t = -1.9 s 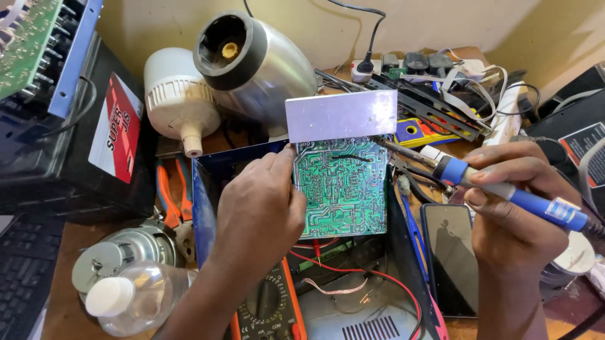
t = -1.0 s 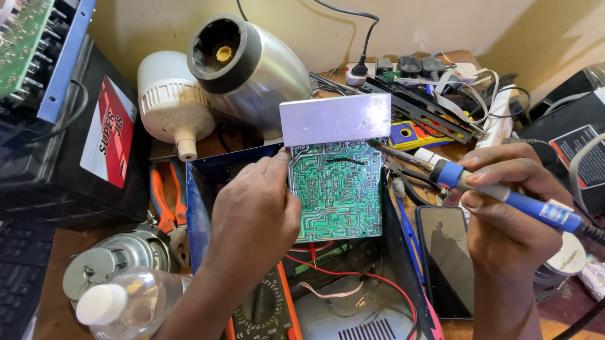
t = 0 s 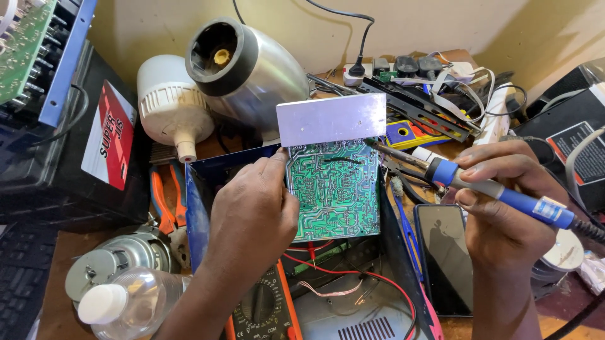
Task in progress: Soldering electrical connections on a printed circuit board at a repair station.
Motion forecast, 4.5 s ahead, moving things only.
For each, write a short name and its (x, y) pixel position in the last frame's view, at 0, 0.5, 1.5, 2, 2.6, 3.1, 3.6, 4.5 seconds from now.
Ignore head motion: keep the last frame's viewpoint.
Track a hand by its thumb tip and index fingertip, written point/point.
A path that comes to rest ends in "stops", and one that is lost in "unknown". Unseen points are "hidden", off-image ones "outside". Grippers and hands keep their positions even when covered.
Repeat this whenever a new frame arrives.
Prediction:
right hand: (464, 199)/(476, 177) (461, 200)/(474, 178) (462, 194)/(473, 177) (467, 195)/(476, 174) (463, 194)/(470, 175) (460, 194)/(472, 176) (454, 193)/(466, 184) (452, 194)/(466, 188)

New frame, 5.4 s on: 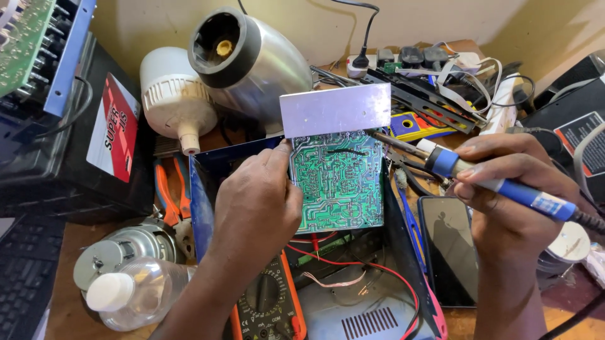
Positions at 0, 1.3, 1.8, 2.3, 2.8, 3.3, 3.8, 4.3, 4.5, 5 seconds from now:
blue soldering iron: (484, 178) (493, 175) (491, 177) (492, 175) (491, 183) (488, 187) (479, 191) (480, 190) (486, 188) (487, 188)
right hand: (458, 185)/(469, 178) (469, 183)/(481, 175) (467, 184)/(479, 175) (467, 183)/(478, 173) (460, 191)/(477, 181) (455, 194)/(471, 188) (451, 201)/(463, 191) (453, 199)/(464, 189) (460, 197)/(471, 187) (457, 196)/(470, 188)

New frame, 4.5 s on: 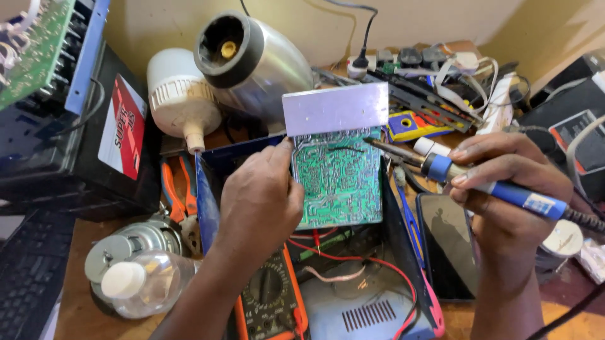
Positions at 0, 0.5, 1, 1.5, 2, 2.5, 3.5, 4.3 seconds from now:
blue soldering iron: (476, 182) (478, 182) (487, 177) (488, 177) (489, 175) (489, 171) (479, 171) (472, 172)
right hand: (453, 191)/(463, 181) (450, 190)/(463, 182) (457, 182)/(473, 178) (461, 184)/(474, 177) (462, 179)/(475, 174) (472, 185)/(475, 174) (460, 179)/(469, 169) (449, 177)/(460, 171)

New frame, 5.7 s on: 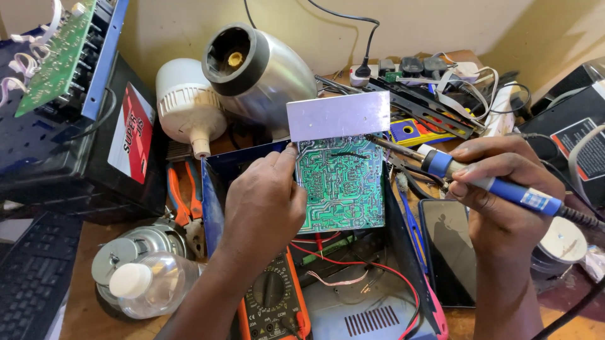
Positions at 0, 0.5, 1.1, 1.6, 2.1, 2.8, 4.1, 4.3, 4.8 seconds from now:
blue soldering iron: (476, 178) (477, 179) (476, 180) (488, 177) (483, 178) (483, 178) (450, 181) stops
right hand: (451, 184)/(463, 178) (451, 184)/(463, 176) (452, 184)/(461, 177) (464, 184)/(474, 177) (459, 184)/(469, 177) (459, 185)/(469, 176) (427, 185)/(440, 180) (429, 186)/(442, 179) (432, 188)/(445, 180)

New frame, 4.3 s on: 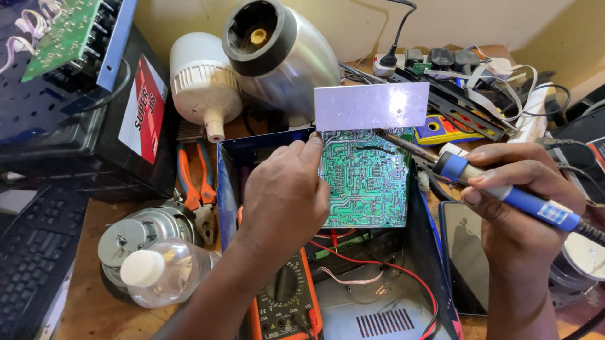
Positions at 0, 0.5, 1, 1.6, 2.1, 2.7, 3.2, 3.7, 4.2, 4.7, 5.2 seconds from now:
blue soldering iron: (492, 186) (494, 187) (495, 188) (496, 188) (492, 189) (495, 190) (500, 187) (503, 190) (501, 194) (501, 195) (506, 195)
right hand: (466, 190)/(481, 184) (470, 192)/(486, 184) (470, 192)/(482, 184) (474, 192)/(484, 183) (468, 191)/(480, 185) (472, 195)/(483, 185) (480, 192)/(488, 184) (480, 196)/(489, 186) (477, 201)/(487, 191) (479, 202)/(486, 192) (486, 205)/(492, 192)

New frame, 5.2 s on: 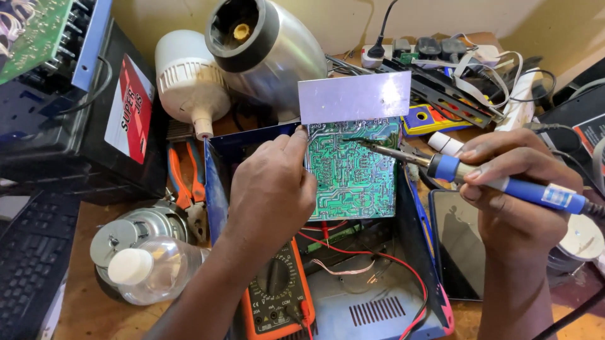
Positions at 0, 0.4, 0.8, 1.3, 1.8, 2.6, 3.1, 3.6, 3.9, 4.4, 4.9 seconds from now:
blue soldering iron: (488, 179) (479, 179) (492, 178) (477, 178) (476, 179) (477, 178) (473, 178) (480, 181) (474, 181) (474, 184) (478, 184)
right hand: (469, 190)/(474, 177) (455, 187)/(464, 178) (472, 188)/(478, 180) (457, 186)/(464, 175) (455, 186)/(463, 176) (458, 182)/(460, 177) (456, 188)/(461, 177) (461, 188)/(466, 179) (450, 188)/(461, 178) (449, 192)/(458, 182) (452, 191)/(463, 180)

